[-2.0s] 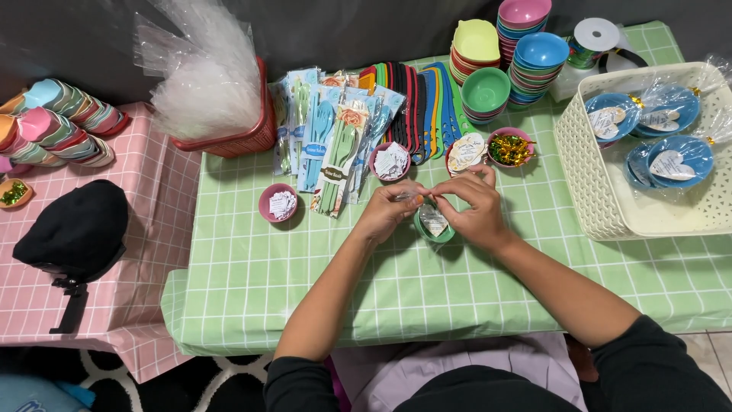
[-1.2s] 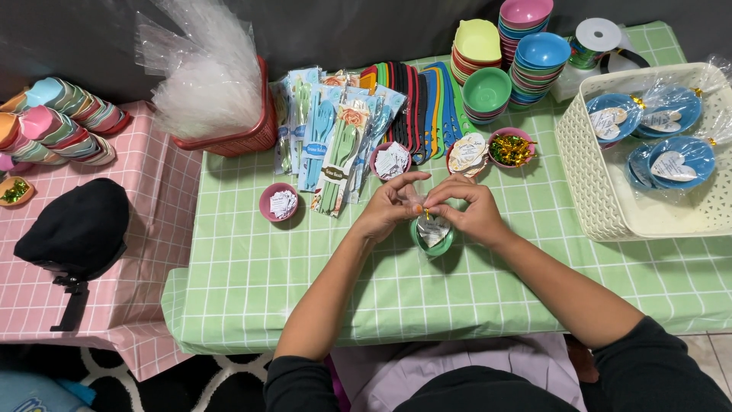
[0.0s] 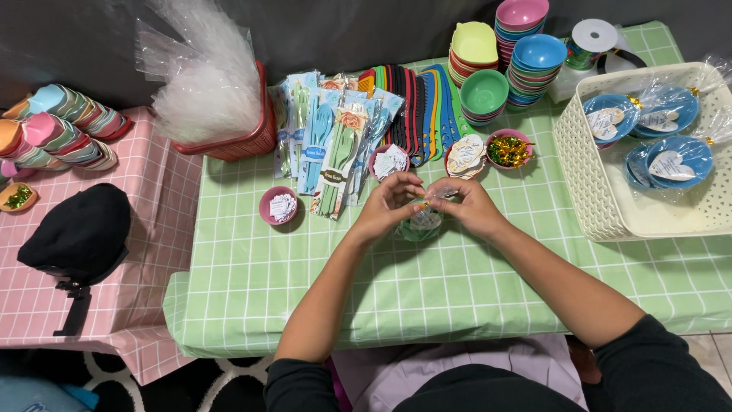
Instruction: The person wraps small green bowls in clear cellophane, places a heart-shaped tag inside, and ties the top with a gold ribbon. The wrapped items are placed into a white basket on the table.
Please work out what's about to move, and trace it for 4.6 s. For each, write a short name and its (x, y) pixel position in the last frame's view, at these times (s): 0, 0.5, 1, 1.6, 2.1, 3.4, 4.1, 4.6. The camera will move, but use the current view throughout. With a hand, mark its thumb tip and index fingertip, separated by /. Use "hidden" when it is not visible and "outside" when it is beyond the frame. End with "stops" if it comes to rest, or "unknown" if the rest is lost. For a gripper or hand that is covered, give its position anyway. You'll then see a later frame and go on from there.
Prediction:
green bowl wrapped in cellophane with gold tie: (420, 223) (422, 221) (422, 215) (424, 220) (428, 225) (438, 226) (432, 226) (436, 231)
left hand: (424, 211)/(420, 180) (424, 200)/(422, 197) (424, 205)/(424, 200) (418, 201)/(419, 199) (423, 203)/(422, 202) (429, 204)/(430, 206) (436, 201)/(430, 199) (442, 208)/(430, 213)
right hand: (426, 203)/(425, 194) (427, 197)/(427, 191) (429, 196)/(430, 188) (425, 199)/(423, 198) (433, 204)/(427, 204) (429, 187)/(433, 178) (436, 185)/(438, 186) (439, 183)/(438, 188)

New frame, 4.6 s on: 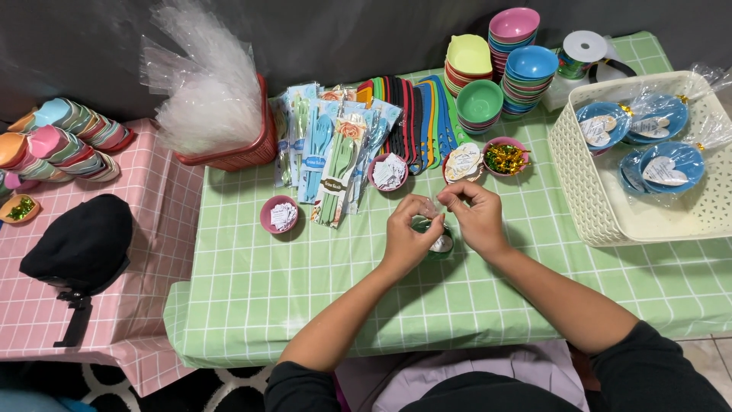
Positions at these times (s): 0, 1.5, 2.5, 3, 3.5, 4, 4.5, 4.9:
green bowl wrapped in cellophane with gold tie: (437, 238) (430, 235) (431, 254) (430, 249) (452, 237) (682, 150) (624, 171) (615, 181)
left hand: (443, 215)/(431, 220) (412, 194)/(413, 201) (432, 211)/(418, 190) (426, 201)/(426, 201) (393, 188)/(402, 187) (430, 195)/(438, 191) (428, 193)/(436, 188) (403, 184)/(407, 173)
right hand: (439, 191)/(439, 195) (423, 214)/(424, 206) (417, 234)/(417, 229) (418, 226)/(420, 223) (443, 214)/(443, 211) (724, 128)/outside (633, 159)/(644, 159) (608, 158)/(603, 153)

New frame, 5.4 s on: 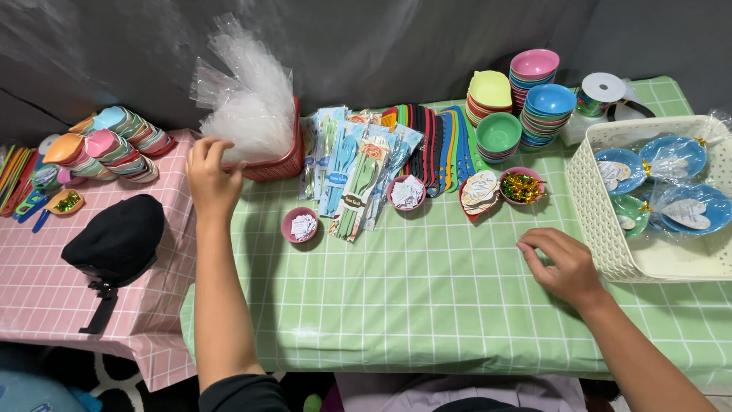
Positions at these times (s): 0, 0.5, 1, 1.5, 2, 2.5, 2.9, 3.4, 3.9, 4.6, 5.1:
clear cellophane bag: hidden (233, 126) (351, 194) (469, 294) (456, 282) (458, 291) (470, 277) (475, 275) (469, 280) (451, 260) (452, 252)
small green bowl: (499, 132) (499, 132) (499, 132) (499, 132) (499, 132) (499, 132) (499, 132) (499, 132) (514, 132) (440, 209) (433, 200)
left hand: (242, 165)/(230, 149) (202, 138)/(210, 122) (310, 182)/(316, 171) (453, 249)/(454, 250) (450, 248)/(438, 257) (452, 242)/(448, 248) (452, 240)/(452, 246) (452, 240)/(450, 245) (446, 236)/(446, 239) (431, 222)/(433, 224) (421, 218)/(420, 202)
right hand: (519, 241)/(517, 244) (518, 249)/(517, 247) (521, 254)/(521, 253) (470, 253)/(467, 239) (465, 248)/(464, 239) (471, 243)/(477, 248) (504, 183)/(505, 180) (522, 134)/(537, 129) (536, 128)/(539, 122) (452, 198)/(445, 189) (450, 208)/(448, 179)

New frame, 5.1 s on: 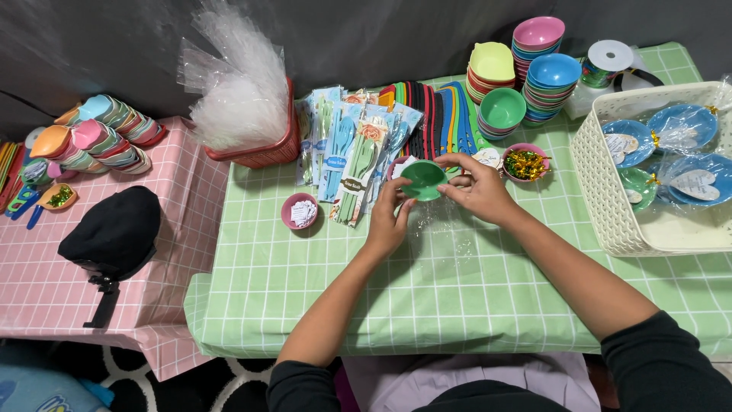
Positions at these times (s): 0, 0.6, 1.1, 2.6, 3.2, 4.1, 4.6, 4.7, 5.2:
clear cellophane bag: (444, 232) (440, 238) (437, 240) (448, 244) (447, 239) (439, 235) (440, 241) (441, 239) (454, 245)
small green bowl: (423, 180) (427, 188) (429, 192) (434, 194) (429, 189) (428, 195) (431, 205) stops
heart-shaped tag: hidden hidden (485, 165) (434, 171) (424, 186) (427, 190) (430, 199) stops
right hand: (441, 188)/(438, 157) (442, 181)/(439, 168) (486, 160)/(486, 148) (443, 162)/(443, 168) (431, 180)/(429, 181) (442, 176)/(435, 172) (441, 180)/(429, 179) (441, 183)/(430, 178) (441, 177)/(446, 188)

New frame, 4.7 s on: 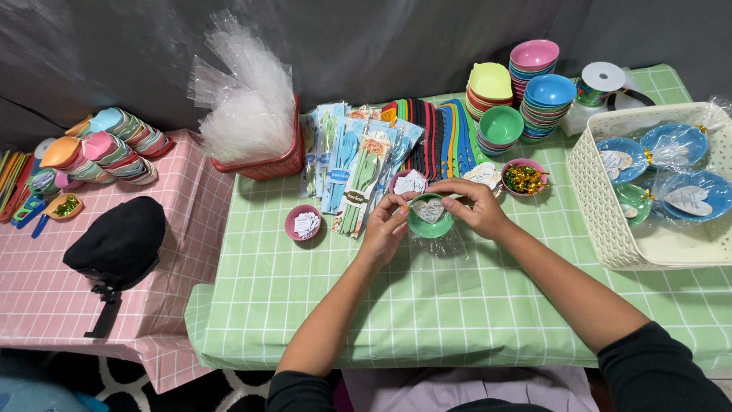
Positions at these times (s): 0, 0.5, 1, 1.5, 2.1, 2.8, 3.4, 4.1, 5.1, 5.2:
clear cellophane bag: (440, 252) (453, 258) (439, 254) (424, 227) (426, 214) (425, 203) (429, 209) (424, 203) (440, 211) (440, 211)
heart-shaped tag: (429, 211) (431, 215) (429, 219) (425, 214) (426, 218) (425, 203) (430, 214) (425, 208) (439, 221) (439, 221)
left hand: (408, 205)/(405, 205) (411, 207)/(406, 207) (406, 200)/(403, 202) (413, 174)/(409, 175) (425, 163)/(422, 165) (449, 218)/(408, 177) (447, 233)/(420, 185) (447, 221)/(406, 180) (434, 205)/(437, 195) (433, 205)/(434, 196)
right hand: (441, 196)/(429, 191) (441, 191)/(445, 201) (436, 197)/(432, 197) (434, 190)/(437, 190) (432, 190)/(442, 192) (437, 184)/(448, 187) (454, 186)/(451, 169) (443, 215)/(463, 171) (454, 208)/(455, 177) (450, 210)/(454, 178)

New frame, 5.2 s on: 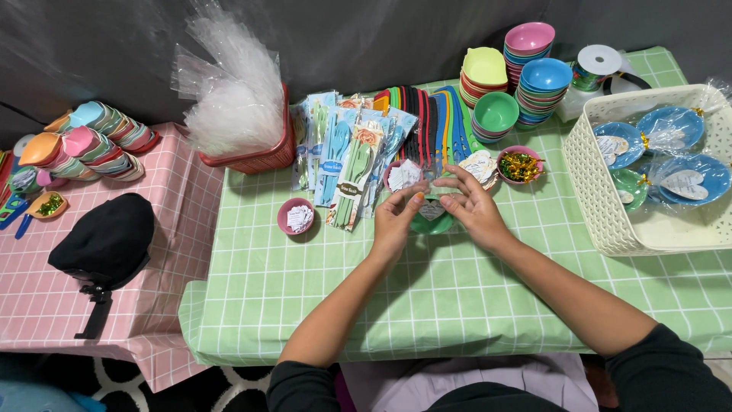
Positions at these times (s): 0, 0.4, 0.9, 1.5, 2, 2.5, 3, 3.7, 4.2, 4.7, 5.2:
clear cellophane bag: (432, 199) (430, 201) (428, 204) (427, 208) (424, 209) (422, 212) (423, 216) (423, 219) (421, 224) (418, 232) (424, 223)
small green bowl: (432, 215) (430, 216) (429, 218) (427, 221) (425, 222) (425, 224) (425, 227) (424, 227) (421, 235) (419, 246) (427, 235)
heart-shaped tag: (431, 209) (430, 210) (429, 211) (429, 216) (428, 216) (426, 218) (427, 219) (424, 221) (421, 228) (415, 240) (426, 229)
left hand: (425, 193)/(426, 185) (426, 196)/(424, 186) (405, 186)/(406, 180) (436, 205)/(428, 194) (432, 201)/(423, 187) (432, 202)/(427, 197) (432, 204)/(429, 198) (429, 203)/(427, 201) (421, 200)/(412, 185) (423, 199)/(419, 199) (432, 203)/(407, 177)
right hand: (443, 199)/(446, 166) (440, 198)/(434, 180) (438, 202)/(432, 184) (436, 203)/(429, 187) (439, 200)/(425, 199) (436, 203)/(424, 206) (438, 199)/(427, 209) (433, 206)/(427, 209) (428, 211)/(425, 215) (422, 223)/(427, 231) (435, 208)/(440, 221)

